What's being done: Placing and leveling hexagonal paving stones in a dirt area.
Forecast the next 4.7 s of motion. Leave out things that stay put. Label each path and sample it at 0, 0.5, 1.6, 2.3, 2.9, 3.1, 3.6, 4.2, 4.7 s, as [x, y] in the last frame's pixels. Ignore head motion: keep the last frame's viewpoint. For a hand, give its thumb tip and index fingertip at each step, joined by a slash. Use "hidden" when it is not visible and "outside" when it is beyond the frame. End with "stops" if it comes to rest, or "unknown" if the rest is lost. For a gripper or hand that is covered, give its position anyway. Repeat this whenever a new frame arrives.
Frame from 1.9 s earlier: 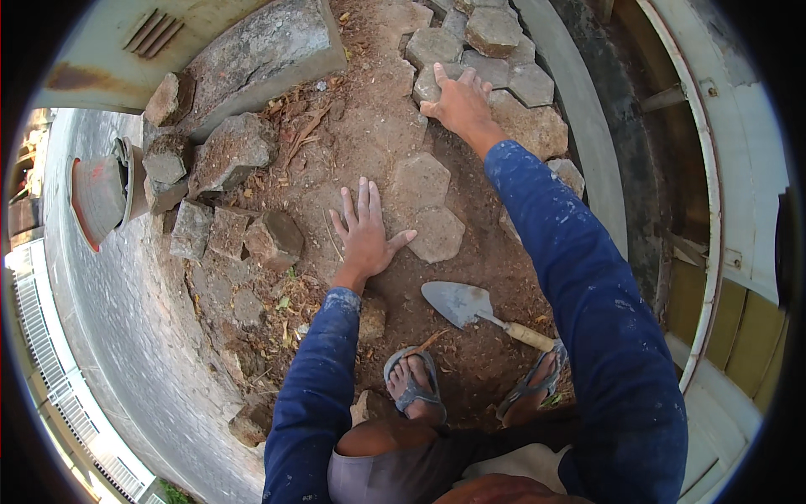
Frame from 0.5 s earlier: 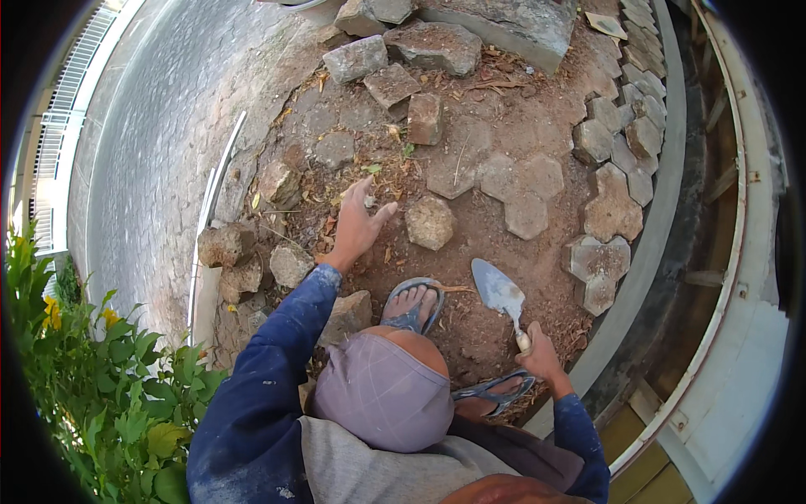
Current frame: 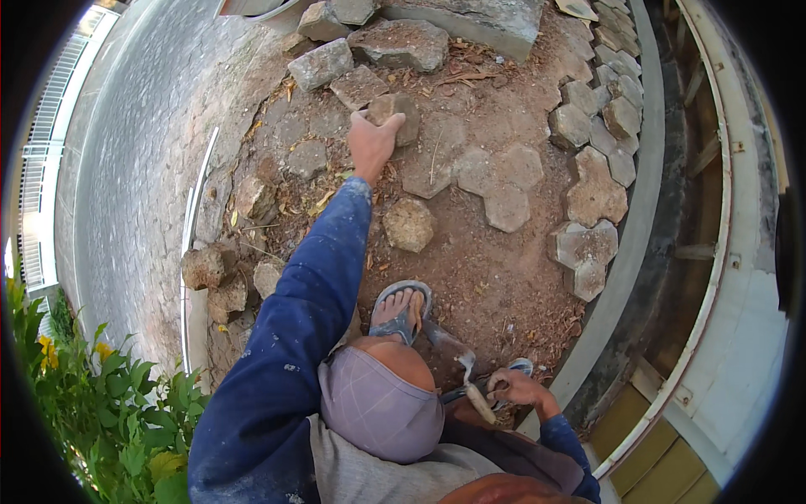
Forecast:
steel trowel with wooden handle: [461, 363] [461, 363] [461, 363] [461, 363] [461, 363] [461, 363] [461, 363] [469, 350] [599, 185]
brownish-gray hexagonal paver: [394, 118] [524, 160] [562, 156] [561, 156] [522, 189] [542, 175] [558, 164] [565, 171] [448, 125]
left hand: [401, 115]/[365, 112] [517, 146]/[512, 151] [566, 187]/[562, 134] [582, 177]/[539, 130] [499, 203]/[545, 193] [520, 193]/[561, 165] [534, 177]/[578, 179] [552, 192]/[581, 156] [457, 153]/[451, 100]
right hand: [492, 397]/[491, 389] [491, 375]/[494, 366] [498, 382]/[501, 370] [485, 383]/[488, 371] [497, 374]/[501, 362] [500, 376]/[505, 365] [503, 378]/[507, 368] [478, 395]/[484, 380] [558, 242]/[571, 228]

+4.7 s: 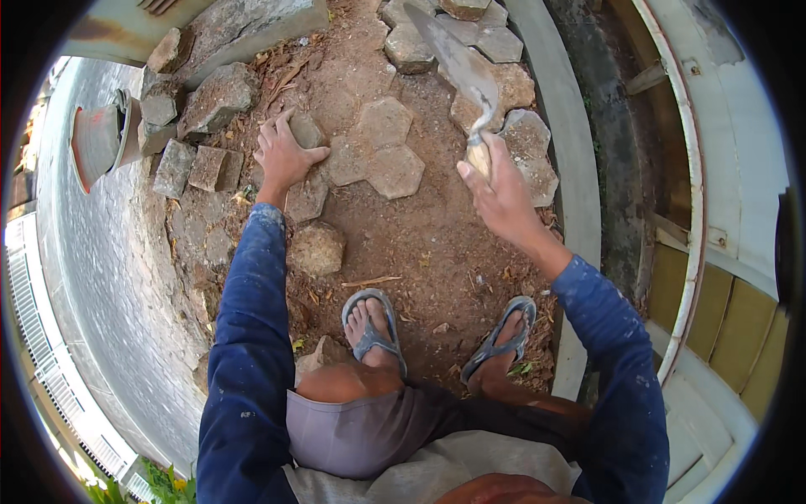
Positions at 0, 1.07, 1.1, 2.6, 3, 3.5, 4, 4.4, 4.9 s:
steel trowel with wooden handle: [469, 86] [452, 138] [457, 133] [448, 115] [456, 114] [459, 107] [437, 107] [438, 147] [484, 212]
brownish-gray hexagonal paver: [300, 135] [311, 128] [314, 125] [302, 134] [306, 131] [302, 132] [302, 134] [311, 130] [430, 92]
left hand: [325, 151]/[289, 110] [340, 147]/[300, 104] [345, 144]/[305, 101] [332, 149]/[287, 106] [334, 146]/[290, 103] [331, 147]/[287, 104] [331, 149]/[286, 106] [338, 144]/[294, 101] [440, 115]/[421, 57]
right hand: [460, 176]/[471, 149] [455, 170]/[469, 161] [458, 175]/[471, 168] [436, 167]/[454, 159] [413, 169]/[430, 167] [404, 151]/[424, 156] [395, 164]/[414, 167] [418, 192]/[436, 190] [464, 259]/[478, 259]

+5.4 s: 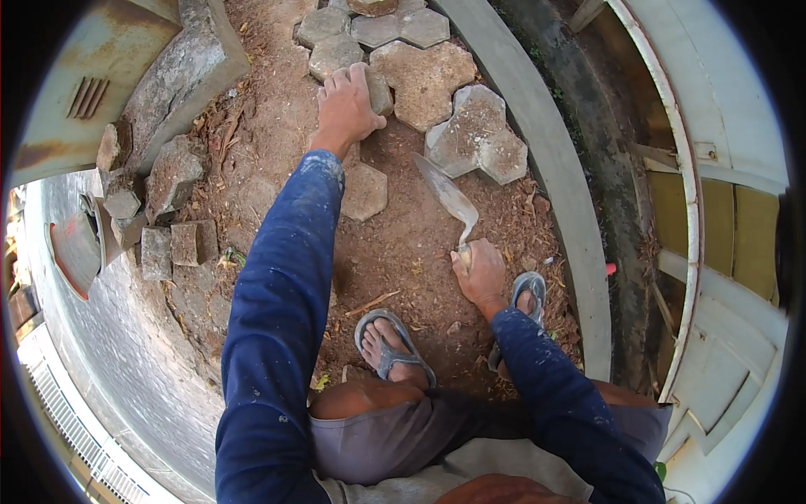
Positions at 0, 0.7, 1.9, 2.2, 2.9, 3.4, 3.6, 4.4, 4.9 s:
steel trowel with wooden handle: [456, 205] [458, 206] outside outside [481, 24] [495, 21] [572, 12] [402, 6] outside
left hand: [379, 118]/[361, 69] [371, 122]/[363, 65] [385, 123]/[342, 76] [384, 127]/[343, 80] [380, 131]/[316, 87] [386, 129]/[320, 87] [376, 122]/[309, 91] [388, 117]/[345, 82] [333, 120]/[305, 97]
right hand: [453, 255]/[468, 250] [453, 257]/[469, 252] [371, 25]/[381, 18] [358, 37]/[370, 27] [439, 86]/[453, 84] [451, 35]/[462, 45] [510, 1]/[514, 12] [365, 54]/[373, 52] [313, 35]/[326, 44]

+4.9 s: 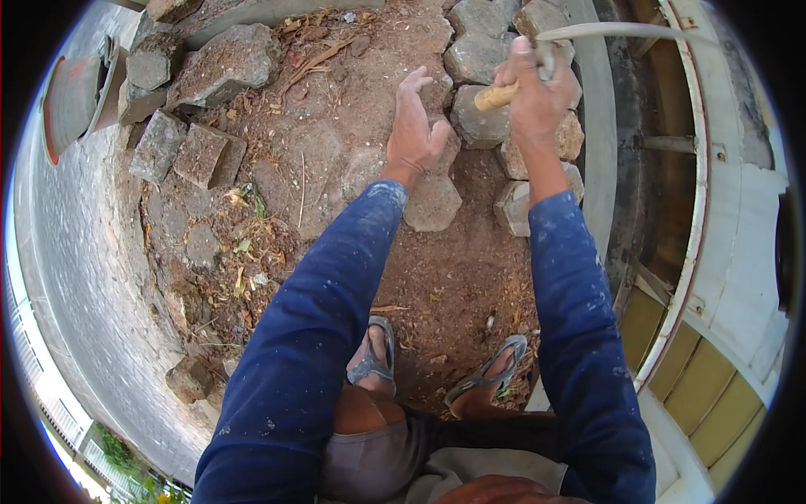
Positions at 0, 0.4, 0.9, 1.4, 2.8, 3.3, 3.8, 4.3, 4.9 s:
steel trowel with wooden handle: [579, 38] [608, 79] [561, 42] outside [521, 305] [530, 320] stops
gray hexagonal paver: [151, 64] [151, 64] [151, 64] [151, 64] [151, 64] [159, 52] [340, 78] [464, 182] [471, 175]
squarish brown paver piece: [209, 157] [209, 157] [209, 157] [209, 157] [222, 144] [232, 144] stops
left hand: [446, 117]/[431, 74] [433, 118]/[421, 78] [441, 119]/[434, 75] [486, 133]/[459, 82] [238, 141]/[181, 151] [190, 52]/[129, 50] [366, 117]/[313, 23] [441, 219]/[488, 207] [485, 201]/[472, 147]
right hand: [518, 39]/[513, 53] [513, 69]/[502, 75] [520, 48]/[514, 59] outside [531, 344]/[540, 344] [530, 354]/[540, 357] [529, 359]/[538, 364] stops

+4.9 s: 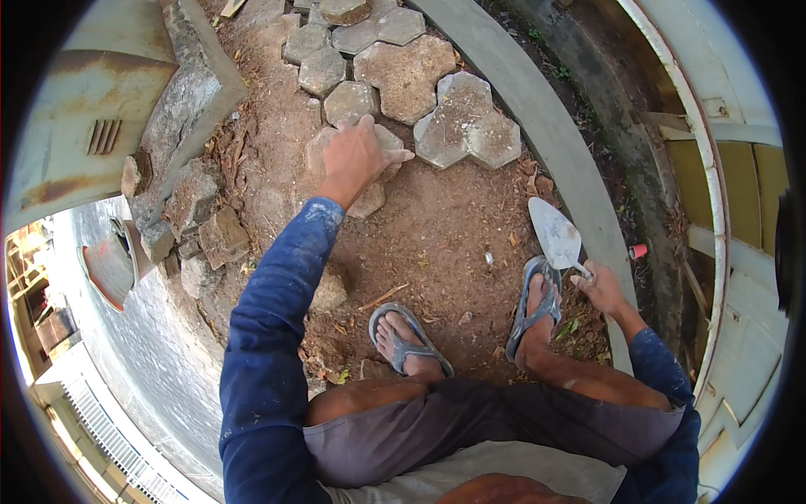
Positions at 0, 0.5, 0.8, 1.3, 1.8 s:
steel trowel with wooden handle: [559, 241] [562, 240] [603, 166] [375, 49] [367, 45]
gray hexagonal paver: [379, 150] [388, 143] [389, 143] [392, 136] [386, 140]
left hand: [405, 160]/[366, 130] [395, 172]/[391, 117] [402, 169]/[382, 117] [407, 165]/[384, 140] [403, 168]/[380, 148]
right hand: [575, 278]/[588, 279] [579, 277]/[591, 279] [571, 208]/[581, 209] [348, 69]/[367, 79] [351, 86]/[366, 94]

